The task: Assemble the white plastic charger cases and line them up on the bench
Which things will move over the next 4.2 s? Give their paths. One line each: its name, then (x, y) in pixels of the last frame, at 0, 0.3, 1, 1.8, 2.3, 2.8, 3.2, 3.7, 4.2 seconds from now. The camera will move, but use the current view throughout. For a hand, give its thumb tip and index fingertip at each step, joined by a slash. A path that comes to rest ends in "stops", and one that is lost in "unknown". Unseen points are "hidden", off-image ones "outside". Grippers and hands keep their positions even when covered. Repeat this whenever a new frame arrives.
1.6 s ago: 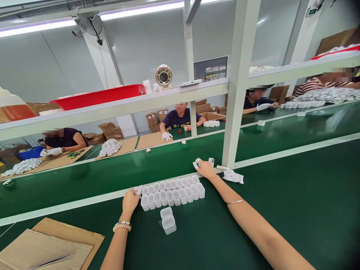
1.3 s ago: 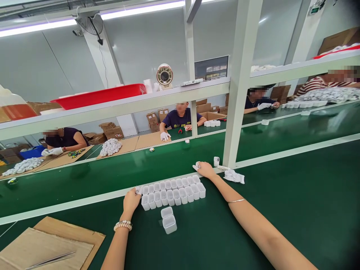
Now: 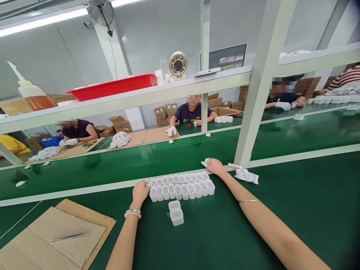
left hand: (148, 184)/(147, 187) (148, 185)/(147, 187) (149, 184)/(147, 187) (149, 184)/(147, 187) (146, 176)/(148, 182) (147, 180)/(155, 178) (152, 185)/(154, 180) (153, 184)/(154, 181) (164, 189)/(156, 178)
right hand: (204, 164)/(206, 165) (196, 159)/(198, 160) (177, 184)/(176, 184) (178, 185)/(176, 185) (198, 167)/(197, 159) (208, 176)/(205, 171) (206, 179)/(205, 172) (200, 195)/(203, 176) (200, 193)/(202, 176)

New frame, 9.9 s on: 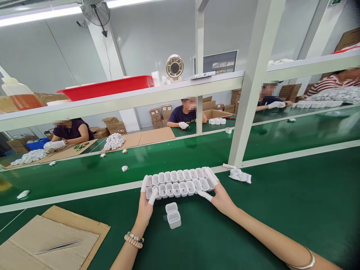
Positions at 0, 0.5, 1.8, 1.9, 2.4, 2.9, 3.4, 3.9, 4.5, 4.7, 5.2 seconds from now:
double row of white charger cases: (178, 184) (179, 186) (180, 189) (180, 189) (180, 189) (180, 189) (178, 191) (179, 194) stops
white plastic charger case: (172, 208) (172, 208) (172, 208) (172, 208) (172, 208) (172, 208) (172, 208) (172, 208) (172, 208) (171, 209) (183, 195)
white charger insert with circuit board: (125, 168) (125, 168) (125, 168) (125, 168) (125, 168) (125, 168) (125, 168) (164, 162) (175, 158) (186, 156) (209, 137)
left hand: (155, 188)/(146, 176) (156, 188)/(149, 178) (158, 188)/(151, 179) (157, 188)/(151, 179) (158, 188)/(151, 179) (158, 188)/(150, 179) (160, 191)/(152, 180) (161, 192)/(154, 180) (169, 204)/(166, 186) (178, 226)/(173, 211) (183, 201)/(186, 189)
right hand: (200, 191)/(205, 170) (199, 192)/(204, 172) (200, 194)/(202, 174) (200, 194)/(202, 174) (199, 196)/(202, 173) (200, 190)/(203, 173) (181, 171)/(178, 162) (169, 162)/(170, 158) (177, 154)/(177, 153) (182, 151)/(181, 150) (197, 143)/(193, 134)

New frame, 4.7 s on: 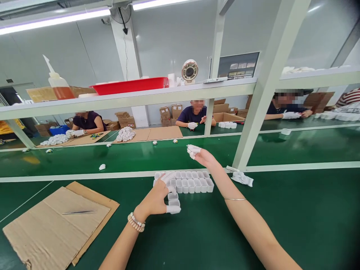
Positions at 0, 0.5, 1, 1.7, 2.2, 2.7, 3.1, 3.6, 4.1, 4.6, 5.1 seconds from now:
white plastic charger case: (173, 197) (187, 184) (185, 171) (170, 169) (168, 166) (168, 163) (167, 160) (169, 150) (173, 147) (177, 151) (176, 151)
white charger insert with circuit board: (191, 151) (236, 129) (215, 138) (186, 162) (183, 165) (180, 165) (177, 163) (173, 155) (175, 154) (174, 158) (175, 154)
left hand: (177, 211)/(175, 198) (184, 188)/(188, 180) (180, 180)/(182, 166) (163, 176)/(168, 164) (161, 175)/(165, 162) (161, 174)/(165, 162) (161, 175)/(165, 163) (162, 167)/(166, 156) (165, 166)/(168, 156) (164, 167)/(163, 155) (165, 164)/(166, 155)
right hand: (188, 148)/(187, 147) (202, 141)/(200, 133) (200, 163)/(191, 144) (188, 177)/(180, 160) (186, 178)/(178, 161) (185, 178)/(175, 162) (182, 177)/(176, 160) (181, 171)/(173, 156) (179, 169)/(172, 158) (178, 170)/(170, 158) (175, 171)/(169, 165)

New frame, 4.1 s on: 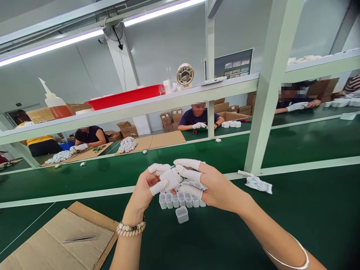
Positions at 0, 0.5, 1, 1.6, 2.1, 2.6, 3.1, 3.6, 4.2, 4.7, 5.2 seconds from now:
white plastic charger case: (170, 179) (172, 181) (172, 178) (180, 178) (219, 164) (235, 164) stops
white plastic charger case: (182, 214) (182, 214) (182, 214) (182, 214) (185, 217) (184, 200) (171, 177) (176, 188) (166, 196) stops
white charger insert with circuit board: (178, 175) (176, 178) (176, 174) (187, 176) (219, 159) (235, 161) stops
white charger insert with circuit board: (127, 182) (127, 182) (127, 182) (127, 182) (127, 182) (127, 182) (205, 168) (211, 168) (187, 196) (183, 193) (181, 194)
left hand: (169, 183)/(170, 171) (167, 185)/(166, 170) (168, 182)/(169, 169) (172, 176)/(171, 164) (182, 223)/(187, 212) (174, 204)/(181, 202) (171, 184)/(172, 169) (173, 186)/(179, 177) (169, 188)/(169, 184) stops
right hand: (185, 186)/(175, 172) (184, 189)/(173, 177) (180, 189)/(173, 183) (181, 185)/(180, 173) (209, 165)/(211, 162) (198, 172)/(197, 167) (199, 172)/(199, 169) (203, 167)/(205, 166) (199, 210)/(190, 195) (192, 208)/(184, 188) (190, 207)/(181, 188)

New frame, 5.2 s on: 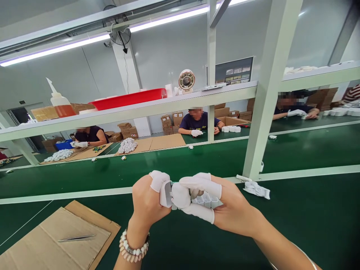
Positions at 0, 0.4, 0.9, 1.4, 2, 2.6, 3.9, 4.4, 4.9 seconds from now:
white plastic charger case: (166, 194) (168, 194) (166, 191) (169, 191) (171, 181) (203, 161) hidden hidden hidden
white charger insert with circuit board: hidden hidden hidden (171, 192) (174, 181) (205, 158) hidden hidden hidden
left hand: (168, 187)/(170, 183) (168, 187)/(171, 183) (167, 186)/(168, 180) (170, 186)/(170, 181) (168, 187)/(171, 166) (167, 178)/(166, 166) (169, 176)/(176, 166) stops
right hand: (187, 207)/(179, 187) (186, 205)/(178, 186) (184, 196)/(179, 182) (180, 199)/(182, 195) (173, 193)/(173, 184) (208, 163)/(206, 159) (203, 192)/(195, 195) stops

